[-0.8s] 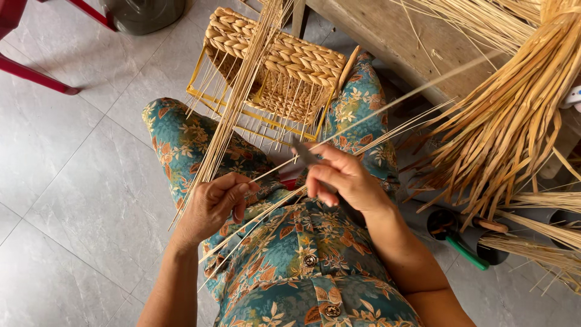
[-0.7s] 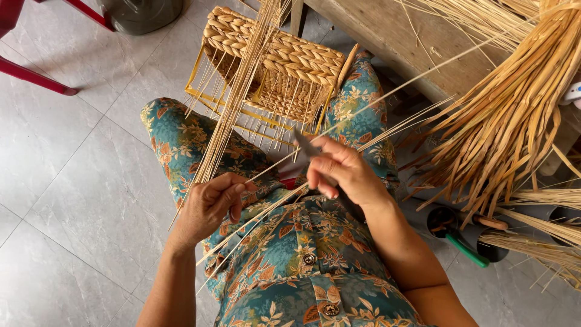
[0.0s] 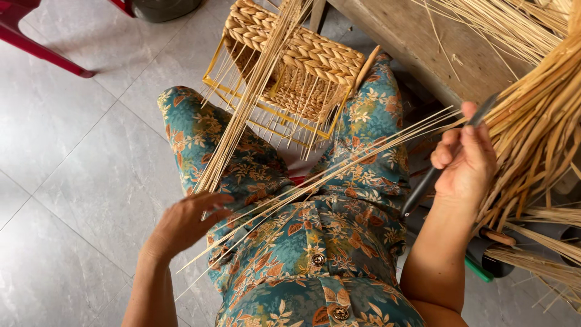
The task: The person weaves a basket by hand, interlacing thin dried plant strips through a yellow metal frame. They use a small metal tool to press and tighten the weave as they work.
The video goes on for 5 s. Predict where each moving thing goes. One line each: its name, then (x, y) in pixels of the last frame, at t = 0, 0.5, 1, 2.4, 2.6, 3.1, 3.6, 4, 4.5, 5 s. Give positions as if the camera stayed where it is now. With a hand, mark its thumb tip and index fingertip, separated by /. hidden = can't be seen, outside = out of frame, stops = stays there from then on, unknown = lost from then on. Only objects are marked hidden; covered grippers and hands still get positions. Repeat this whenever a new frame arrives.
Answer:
black-handled knife: (445, 159) (356, 162) (367, 157) (356, 142) (399, 134) (393, 156) (330, 169) (359, 159) (331, 167) (406, 140)
thin dried plant strip: hidden hidden hidden (325, 112) (321, 125) (346, 113) (382, 98) (362, 108) (347, 120) (291, 151)
left hand: (226, 207)/(230, 197) (251, 120)/(239, 112) (240, 117)/(233, 120) (220, 185)/(225, 182) (201, 187)/(209, 183) (222, 180)/(228, 176) (253, 161)/(258, 157) (246, 160)/(252, 158) (285, 154)/(290, 152) (259, 165)/(265, 165)
right hand: (469, 127)/(467, 108) (355, 133)/(339, 123) (367, 128)/(352, 118) (348, 114)/(339, 96) (402, 102)/(397, 81) (397, 125)/(390, 92) (323, 150)/(311, 119) (354, 139)/(347, 101) (322, 147)/(310, 131) (412, 110)/(403, 90)

